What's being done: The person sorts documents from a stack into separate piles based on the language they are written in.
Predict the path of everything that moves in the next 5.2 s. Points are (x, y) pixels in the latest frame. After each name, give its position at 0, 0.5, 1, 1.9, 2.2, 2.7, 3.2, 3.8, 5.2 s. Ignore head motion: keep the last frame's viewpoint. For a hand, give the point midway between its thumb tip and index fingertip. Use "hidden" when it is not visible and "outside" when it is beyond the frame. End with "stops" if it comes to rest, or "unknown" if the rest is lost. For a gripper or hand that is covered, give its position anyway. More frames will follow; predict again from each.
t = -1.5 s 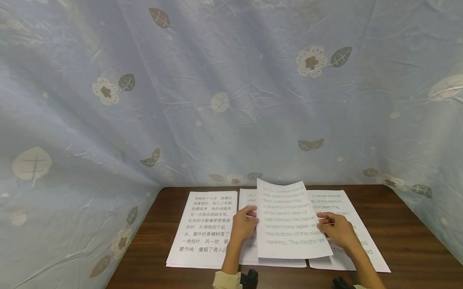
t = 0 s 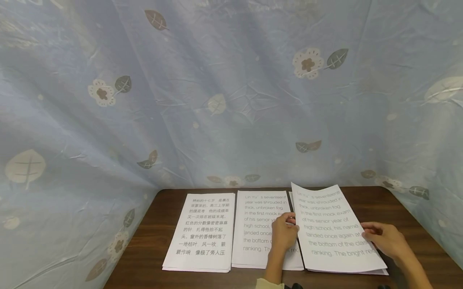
left hand: (295, 219) (298, 220) (299, 222) (289, 216) (275, 214) (259, 213) (243, 212) (233, 215) (237, 217)
right hand: (360, 228) (363, 229) (363, 232) (362, 225) (350, 220) (328, 218) (306, 218) (292, 220) (289, 224)

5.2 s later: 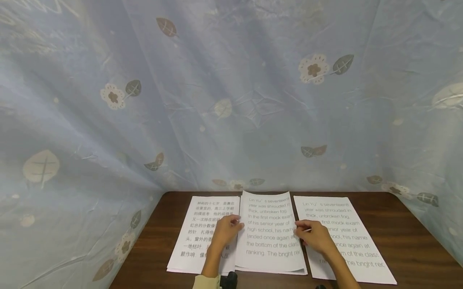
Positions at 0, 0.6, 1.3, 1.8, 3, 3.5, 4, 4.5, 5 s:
white sheet with English text: (268, 230) (270, 229) (272, 227) (278, 226) (304, 228) (317, 232) (329, 233) (338, 235) (343, 235)
left hand: (242, 220) (242, 220) (243, 218) (248, 218) (271, 221) (283, 223) (293, 224) (302, 225) (306, 226)
right hand: (294, 228) (294, 226) (298, 225) (305, 225) (332, 227) (345, 230) (358, 232) (366, 235) (371, 235)

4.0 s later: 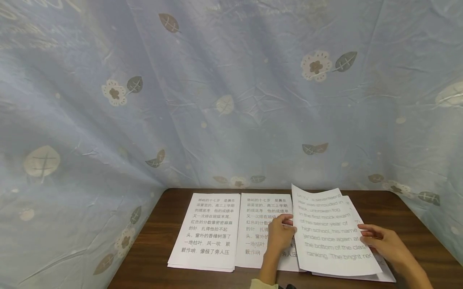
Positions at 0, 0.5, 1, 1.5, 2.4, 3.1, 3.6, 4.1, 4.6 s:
white sheet with English text: (329, 231) (338, 233) (343, 233) stops
left hand: (293, 221) (302, 223) (306, 224) (306, 225) (296, 221) (270, 216) (251, 216) (239, 215) (238, 218)
right hand: (358, 231) (366, 233) (371, 233) (370, 233) (372, 233) (351, 222) (327, 220) (310, 221) (300, 223)

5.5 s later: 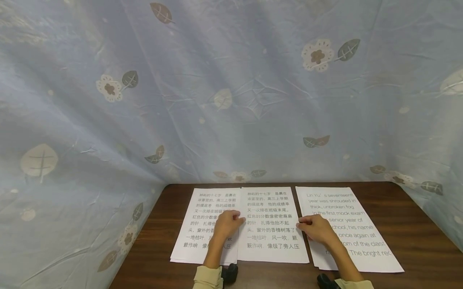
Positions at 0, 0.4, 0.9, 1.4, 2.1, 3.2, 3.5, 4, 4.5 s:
white sheet with Chinese text: (270, 222) (270, 223) (270, 222) (269, 219) (254, 219) (226, 220) (220, 220) (214, 221) (212, 223)
left hand: (242, 215) (243, 213) (244, 212) (240, 210) (224, 211) (198, 215) (192, 215) (187, 216) (185, 217)
right hand: (297, 222) (296, 219) (295, 218) (295, 216) (280, 218) (253, 220) (247, 221) (240, 221) (238, 222)

